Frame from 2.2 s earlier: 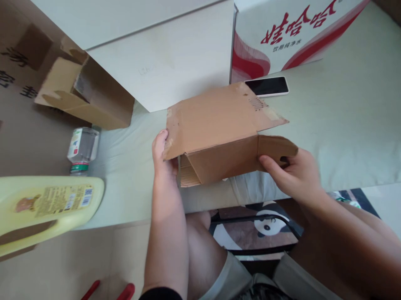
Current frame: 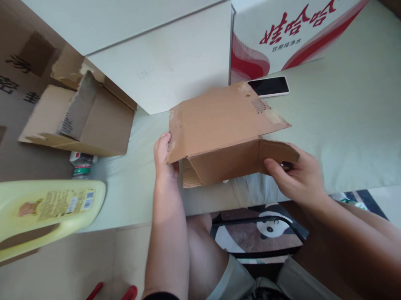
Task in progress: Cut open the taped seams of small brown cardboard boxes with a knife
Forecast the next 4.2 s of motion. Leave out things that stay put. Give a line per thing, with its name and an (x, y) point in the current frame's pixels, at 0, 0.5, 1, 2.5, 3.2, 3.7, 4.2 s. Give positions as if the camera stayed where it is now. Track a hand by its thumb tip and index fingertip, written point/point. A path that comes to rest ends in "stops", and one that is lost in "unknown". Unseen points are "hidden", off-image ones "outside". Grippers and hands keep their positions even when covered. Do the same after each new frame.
small brown cardboard box: (224, 135) (224, 135) (225, 135) (224, 134) (222, 132) (226, 126) (231, 123)
left hand: (170, 132)/(171, 142) (169, 131)/(170, 143) (169, 133)/(171, 142) (180, 134)/(181, 142) unknown
right hand: (267, 159)/(271, 165) (267, 158)/(263, 149) (267, 158)/(261, 147) (255, 167)/(262, 176) (254, 163)/(256, 171) (265, 150)/(263, 145) (265, 148)/(268, 156)

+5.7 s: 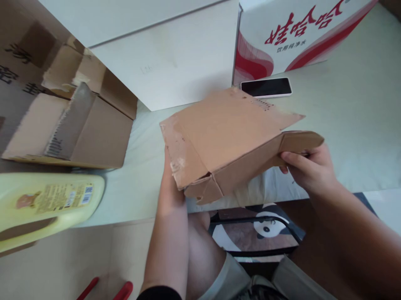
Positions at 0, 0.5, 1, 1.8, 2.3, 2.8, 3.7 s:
small brown cardboard box: (232, 143) (221, 138) (213, 123) (230, 124) (222, 119) (224, 126) (218, 130)
right hand: (277, 153)/(284, 157) (284, 143)/(292, 133) (279, 140)/(281, 139) (295, 134)/(293, 133) (293, 135)/(282, 146) (292, 136)/(284, 153) (277, 139)/(279, 149)

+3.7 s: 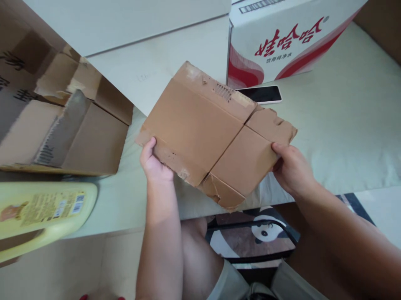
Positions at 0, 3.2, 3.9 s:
right hand: (269, 144)/(272, 154) (346, 100)/(353, 99) (89, 160)/(48, 142)

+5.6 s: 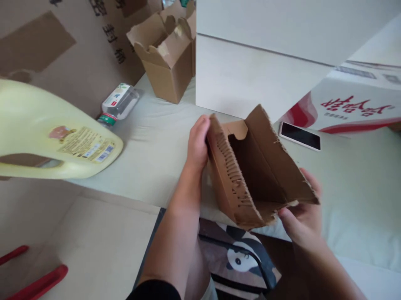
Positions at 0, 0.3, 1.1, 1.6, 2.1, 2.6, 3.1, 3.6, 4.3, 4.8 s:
small brown cardboard box with taped seam: (254, 173) (256, 180) (268, 164) (274, 156) (232, 172) (237, 174) (239, 174) (241, 176) stops
white utility knife: (260, 190) (260, 190) (260, 190) (260, 190) (269, 182) (279, 174) (353, 198) (364, 213) (344, 211) (346, 214)
left hand: (208, 111)/(212, 132) (237, 123)/(234, 128) unknown
right hand: (279, 208)/(296, 175) (282, 207)/(288, 184) (299, 212)/(289, 180) (304, 196)/(304, 175) (282, 195)/(270, 180) (285, 185)/(278, 171) (336, 188)/(335, 191) (383, 212)/(321, 196) (335, 203)/(304, 196) (336, 204)/(309, 198)

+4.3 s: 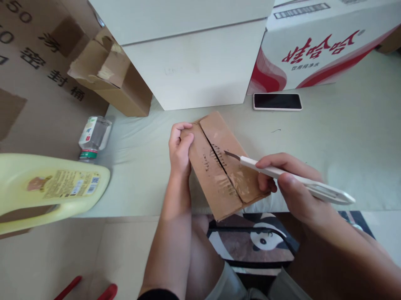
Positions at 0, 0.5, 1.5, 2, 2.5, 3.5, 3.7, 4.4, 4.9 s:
white utility knife: (289, 178) (293, 181) (299, 185) (297, 184) (296, 184) (292, 186) (291, 185) (290, 186) (288, 183)
right hand: (278, 173)/(257, 173) (280, 174)/(263, 173) (283, 176)/(265, 176) (283, 176)/(264, 177) (283, 176)/(263, 178) (277, 178)/(260, 180) (277, 178)/(261, 180) (277, 181)/(261, 181) (278, 179)/(263, 178)

